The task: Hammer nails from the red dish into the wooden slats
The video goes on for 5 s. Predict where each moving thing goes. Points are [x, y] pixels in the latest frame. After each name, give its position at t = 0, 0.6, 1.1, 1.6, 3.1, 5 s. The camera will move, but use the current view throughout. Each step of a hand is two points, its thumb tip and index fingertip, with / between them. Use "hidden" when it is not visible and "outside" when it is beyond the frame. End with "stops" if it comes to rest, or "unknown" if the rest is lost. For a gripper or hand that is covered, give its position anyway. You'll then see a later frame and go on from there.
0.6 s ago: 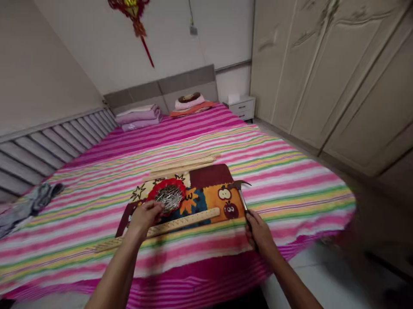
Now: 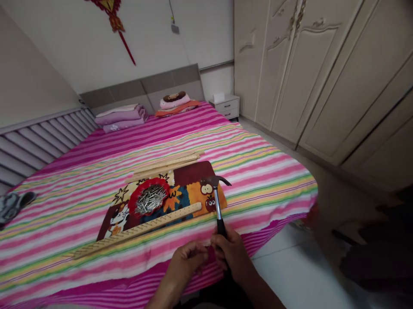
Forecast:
claw hammer with black grip: [219, 216] [221, 216] [221, 217] [215, 221] [226, 195] hidden
small steel nail: [207, 246] [174, 227] [171, 217] [174, 217] hidden hidden
small steel nail: hidden hidden hidden hidden [140, 210] [177, 216]
left hand: [209, 253]/[206, 257] [176, 226]/[172, 226] [171, 218]/[171, 218] [174, 217]/[174, 217] [142, 211]/[142, 211] [178, 216]/[177, 216]
right hand: [213, 237]/[216, 235] [214, 231]/[217, 231] [215, 232]/[219, 234] [211, 238]/[214, 240] [227, 199]/[224, 196] unknown

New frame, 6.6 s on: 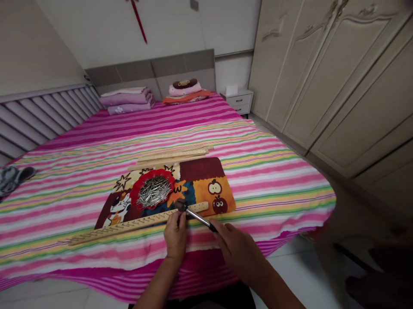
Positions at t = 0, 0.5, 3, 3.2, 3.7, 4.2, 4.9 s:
claw hammer with black grip: [206, 223] [239, 194] stops
left hand: [183, 213]/[184, 212] [172, 219]/[174, 215] [187, 212]/[186, 210] [188, 211]/[187, 209] [188, 209]/[187, 209] [188, 210]/[187, 211] [188, 212]/[187, 213]
right hand: [216, 234]/[208, 219] [241, 198]/[237, 194] [241, 197]/[238, 198] stops

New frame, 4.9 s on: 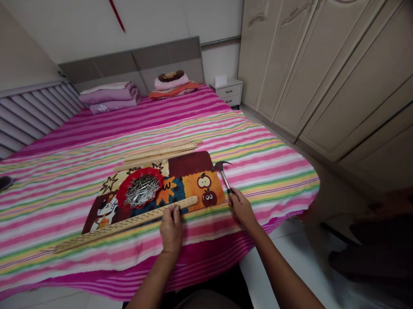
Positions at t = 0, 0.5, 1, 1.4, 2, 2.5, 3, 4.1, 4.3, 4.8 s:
claw hammer with black grip: [228, 187] [228, 187] [227, 187] [228, 187] [228, 188] [228, 189] [227, 189] [196, 215] [195, 216] [221, 184]
right hand: [229, 192]/[227, 190] [228, 192]/[227, 190] [231, 194]/[226, 191] [231, 194]/[226, 190] [230, 194]/[226, 190] [230, 195]/[226, 191] [230, 196]/[226, 190] [205, 225]/[196, 211] [205, 227]/[197, 212] [226, 194]/[224, 186]

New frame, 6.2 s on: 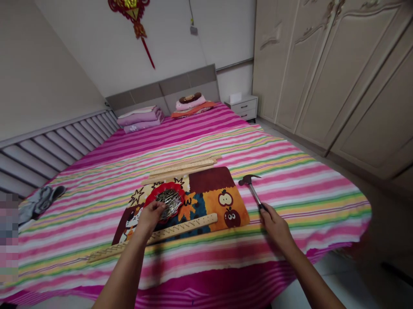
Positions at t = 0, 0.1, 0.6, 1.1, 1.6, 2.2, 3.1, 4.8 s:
claw hammer with black grip: [258, 201] [259, 202] [258, 202] [258, 202] [258, 202] [257, 207] [248, 199] hidden
long wooden slat studded with nails: [155, 236] [155, 236] [155, 236] [155, 236] [155, 236] [155, 236] [155, 236] [137, 243]
small steel nail: [163, 205] [165, 206] [190, 212] [201, 218] [203, 218] [201, 219] [202, 219] hidden
left hand: [167, 204]/[165, 207] [170, 205]/[166, 208] [192, 216]/[189, 217] [202, 218]/[201, 219] [203, 218]/[202, 220] [201, 219]/[201, 221] [202, 220]/[203, 222] [155, 228]/[159, 224]
right hand: [263, 209]/[258, 204] [263, 209]/[258, 204] [264, 209]/[259, 204] [264, 209]/[259, 204] [263, 209]/[259, 204] [263, 218]/[257, 209] [255, 208]/[250, 198] unknown

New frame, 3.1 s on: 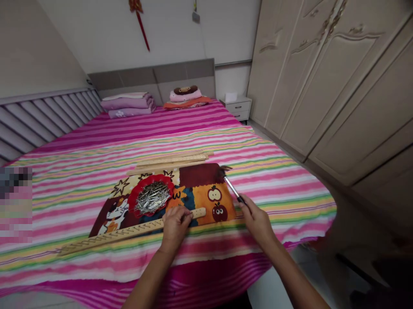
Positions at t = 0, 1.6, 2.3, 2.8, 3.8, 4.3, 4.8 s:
claw hammer with black grip: [237, 195] hidden [245, 193] stops
long wooden slat studded with nails: [135, 230] [119, 235] [114, 235] stops
small steel nail: hidden hidden hidden [160, 202] [172, 215] stops
left hand: [190, 214]/[190, 215] [140, 220]/[145, 216] [153, 199]/[152, 202] [164, 207]/[161, 200] [172, 215]/[171, 216] stops

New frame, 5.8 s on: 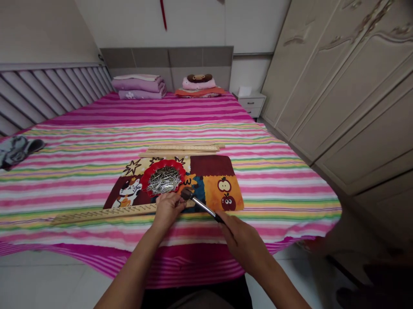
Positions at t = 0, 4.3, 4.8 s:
left hand: [184, 202]/[183, 205] [189, 202]/[188, 202] [190, 203]/[191, 202]

